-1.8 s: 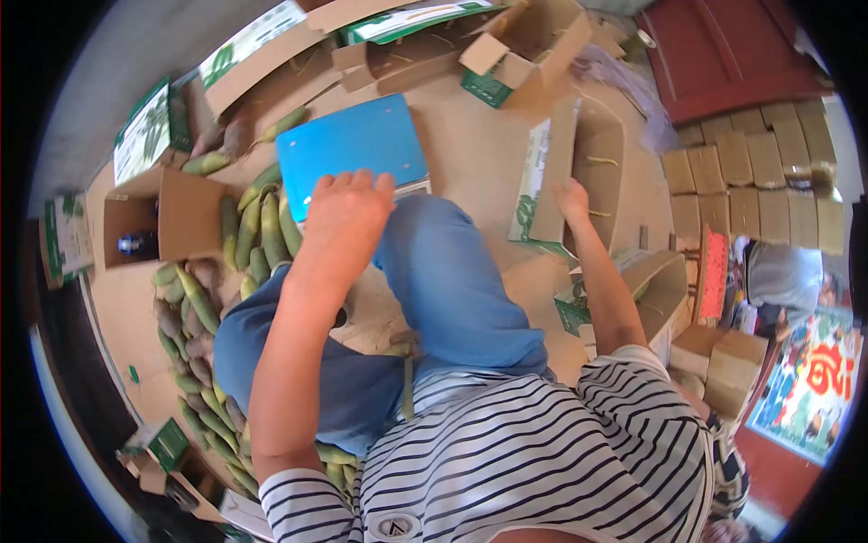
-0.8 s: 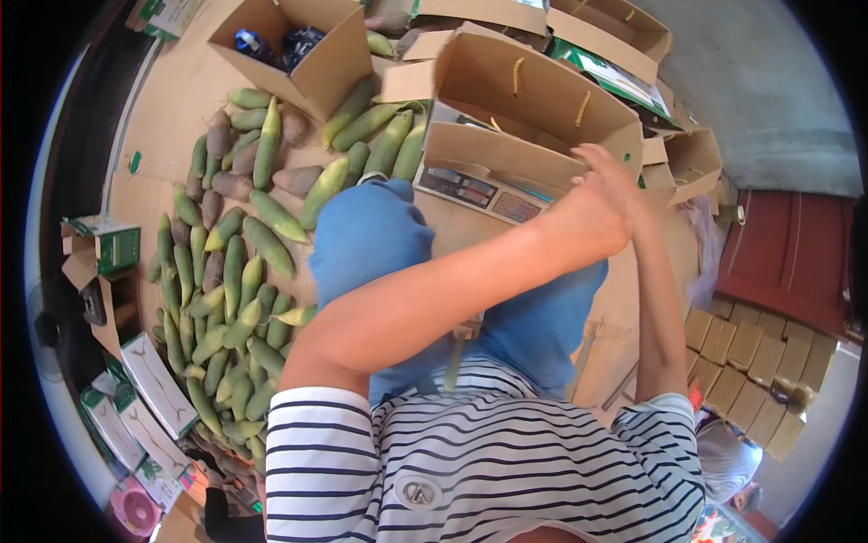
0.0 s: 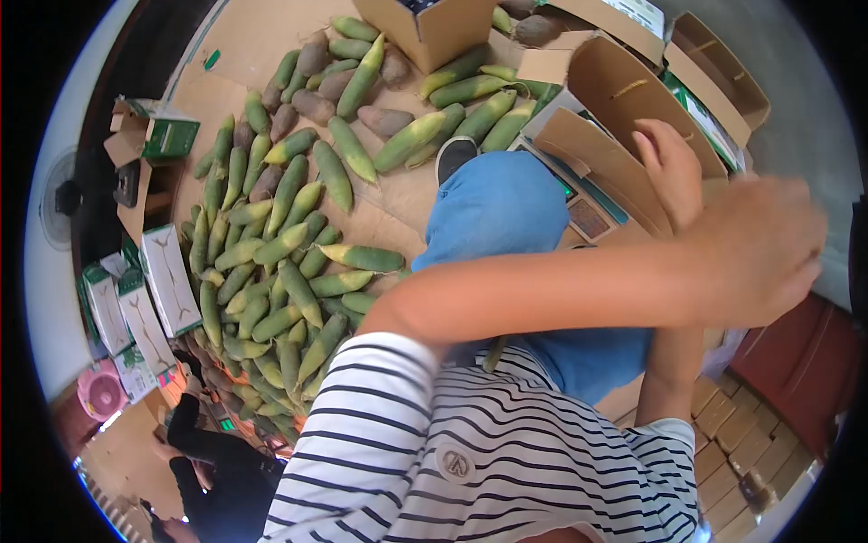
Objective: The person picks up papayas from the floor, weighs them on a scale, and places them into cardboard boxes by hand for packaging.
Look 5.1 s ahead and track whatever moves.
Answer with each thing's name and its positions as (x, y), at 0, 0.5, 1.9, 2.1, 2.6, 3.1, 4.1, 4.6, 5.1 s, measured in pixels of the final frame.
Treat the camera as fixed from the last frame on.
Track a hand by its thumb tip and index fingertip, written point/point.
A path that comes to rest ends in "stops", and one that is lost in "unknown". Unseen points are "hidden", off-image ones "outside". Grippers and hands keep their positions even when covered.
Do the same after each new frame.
long green papaya: (410, 141) (410, 141) (505, 73) (653, 92) hidden hidden hidden hidden hidden
long green papaya: hidden hidden hidden hidden hidden (374, 190) (421, 119) (612, 125) (580, 126)
right hand: (640, 136)/(640, 123) (637, 136)/(640, 126) (638, 180)/(640, 173) (640, 180)/(640, 171) (637, 184)/(639, 174) (632, 179)/(636, 170) (633, 182)/(639, 175) (637, 183)/(634, 182) (632, 187)/(629, 185)

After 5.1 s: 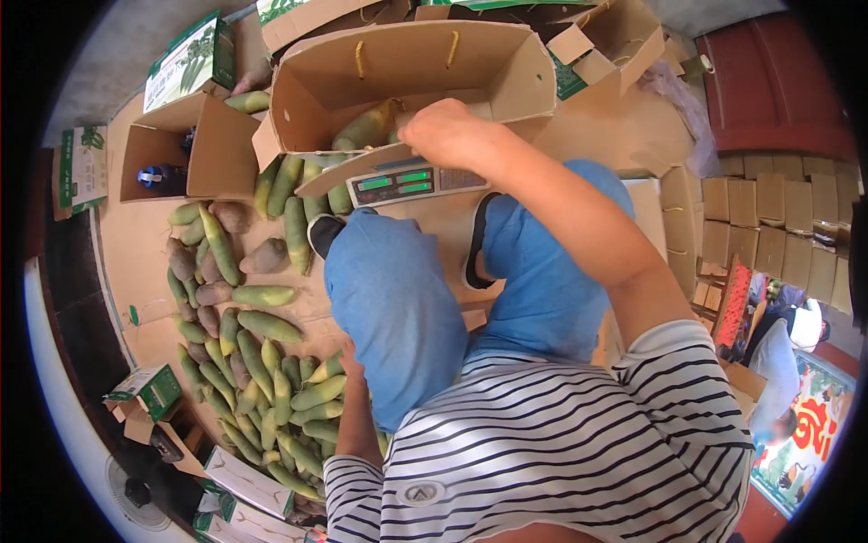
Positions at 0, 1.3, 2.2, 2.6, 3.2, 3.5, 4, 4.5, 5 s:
green and white cardboard box with yellow handles: (671, 231) (657, 159) (635, 120) stops
long green papaya: hidden hidden (274, 302) (308, 95) (398, 97) stops
long green papaya: hidden hidden hidden hidden (358, 346) (360, 334) (341, 338) (308, 124) (432, 109)
left hand: (367, 358)/(360, 336) (345, 356)/(331, 343) (316, 306)/(284, 304) (295, 120)/(273, 108) (338, 359)/(324, 357) (364, 344)/(352, 332) (347, 335)/(324, 331) (290, 184)/(244, 165) (332, 362)/(316, 355)
right hand: (424, 145)/(424, 144) (685, 170)/(683, 175) (472, 139)/(466, 120) (472, 136)/(467, 134) (460, 148)/(456, 135) (440, 150)/(438, 140) (446, 142)/(444, 143) (447, 141)/(445, 136) (436, 144)/(435, 133)

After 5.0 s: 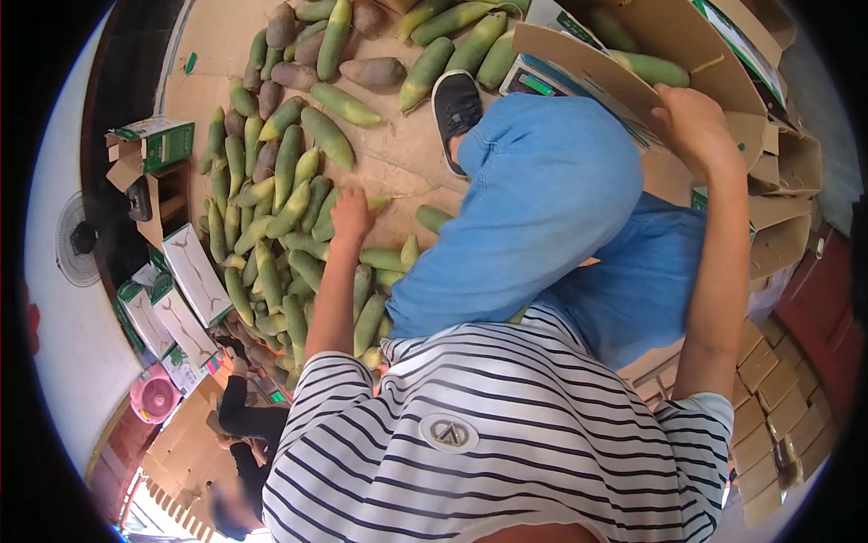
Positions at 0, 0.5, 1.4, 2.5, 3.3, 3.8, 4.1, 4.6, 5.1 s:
long green papaya: (356, 220) (363, 219) (597, 16) (608, 32) stops
long green papaya: hidden hidden hidden hidden outside (676, 59) stops
long green papaya: hidden hidden hidden hidden (491, 236) (393, 227) (381, 226) (379, 180) (380, 75)
left hand: (373, 210)/(362, 193) (345, 244)/(332, 226) (564, 18)/outside (424, 241)/(422, 233) outside (413, 234)/(407, 215) (402, 239)/(404, 220) (391, 245)/(394, 229) (382, 117)/(365, 65)
right hand: (662, 111)/(666, 102) (659, 108)/(664, 98) (663, 117)/(661, 114) (657, 114)/(665, 112) (659, 118)/(664, 116) (650, 113)/(664, 112) (686, 68)/(697, 77) (659, 84)/(673, 91) (711, 79)/(718, 81)

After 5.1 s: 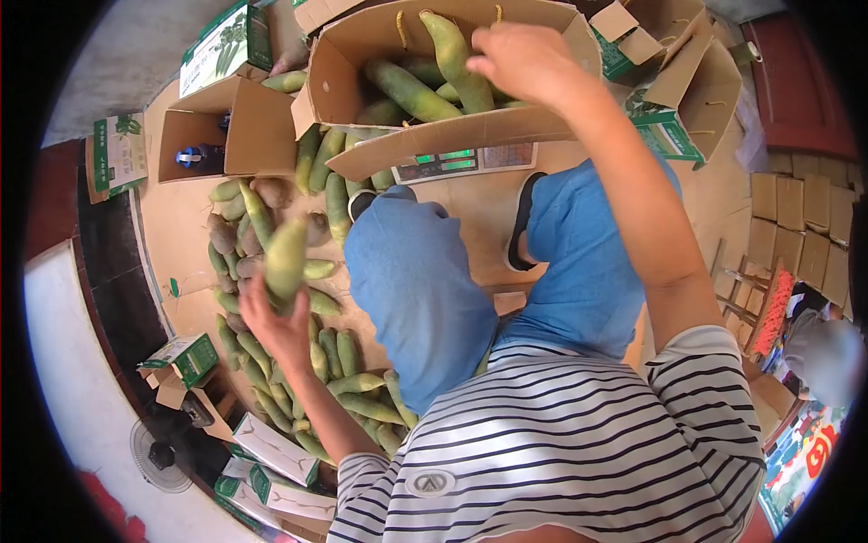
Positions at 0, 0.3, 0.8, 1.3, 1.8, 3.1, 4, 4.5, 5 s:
green and white cardboard box with yellow handles: (448, 84) (448, 84) (448, 84) (442, 86) (454, 74) (440, 73) (670, 261) (647, 297) (650, 295)
long green papaya: (285, 261) (420, 80) (636, 296) stops
left hand: (299, 291)/(263, 271) (375, 123)/(364, 60) (493, 67)/(469, 28) (477, 139)/(458, 121) (462, 151)/(445, 134) (422, 116)/(423, 129) (648, 248)/(640, 259) (694, 237)/(673, 230) (572, 178)/(555, 166)
right hand: (472, 59)/(486, 49) outside outside outside outside (493, 22)/(497, 11) (713, 288)/(719, 290) (683, 309)/(691, 305) (692, 273)/(707, 266)

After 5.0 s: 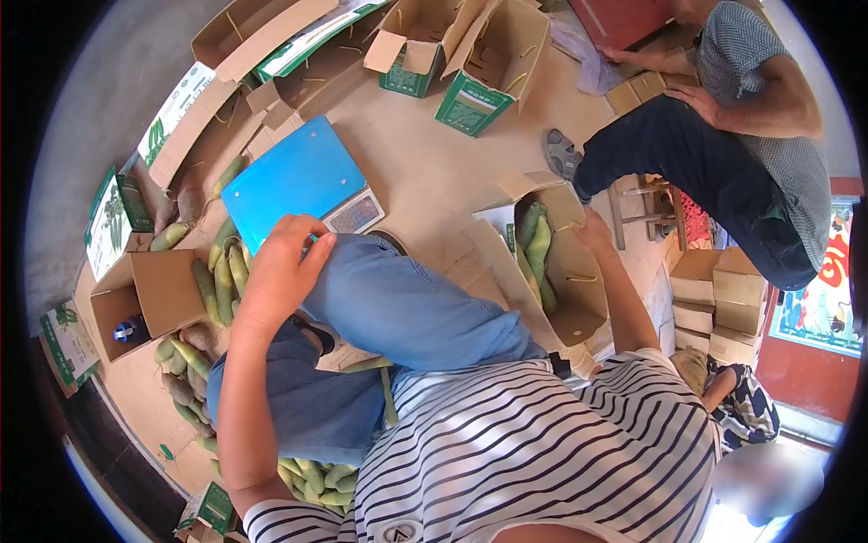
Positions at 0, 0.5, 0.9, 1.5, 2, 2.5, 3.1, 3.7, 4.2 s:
green and white cardboard box with yellow handles: (545, 265) (545, 265) (545, 265) (544, 263) (551, 263) (586, 243) (597, 236) (588, 223) (581, 205)
left hand: (330, 238)/(320, 235) (328, 232)/(317, 235) (330, 233)/(317, 233) (333, 228)/(324, 230) (346, 215)/(339, 219) (352, 209)/(346, 212) (349, 212)/(344, 217) (341, 222)/(337, 222) (337, 223)/(330, 219)
right hand: (571, 221)/(584, 205) (565, 217)/(582, 201) (567, 215)/(581, 205) (570, 211)/(579, 207) (572, 204)/(581, 203) (629, 220)/(637, 221) (562, 254)/(569, 251) (561, 209)/(567, 215) (492, 110)/(496, 106)

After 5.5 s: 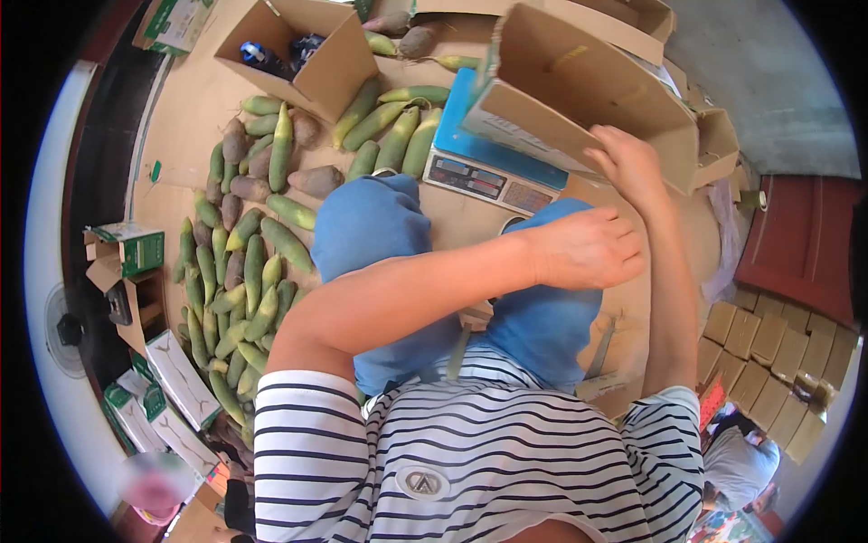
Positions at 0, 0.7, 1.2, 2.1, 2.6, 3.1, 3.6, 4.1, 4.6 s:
green and white cardboard box with yellow handles: (583, 98) (538, 108) stops
long green papaya: hidden hidden hidden (353, 76) (403, 84) (447, 95) (484, 106) hidden hidden
long green papaya: hidden hidden hidden hidden (277, 335) (317, 345) (327, 226) (488, 101) hidden
left hand: (612, 267)/(618, 259) (689, 200)/(676, 190) (276, 299)/(266, 288) (365, 102)/(315, 73) (369, 172)/(357, 160) (300, 359)/(293, 342) (321, 257)/(295, 237) (462, 109)/(442, 68) (388, 294)/(377, 284)
right hand: (590, 151)/(597, 134) (523, 139)/(520, 100) (524, 142)/(525, 126) (528, 141)/(527, 127) (523, 145)/(524, 128) (519, 140)/(523, 126) (525, 141)/(527, 130) (527, 141)/(525, 128) (522, 141)/(520, 126)

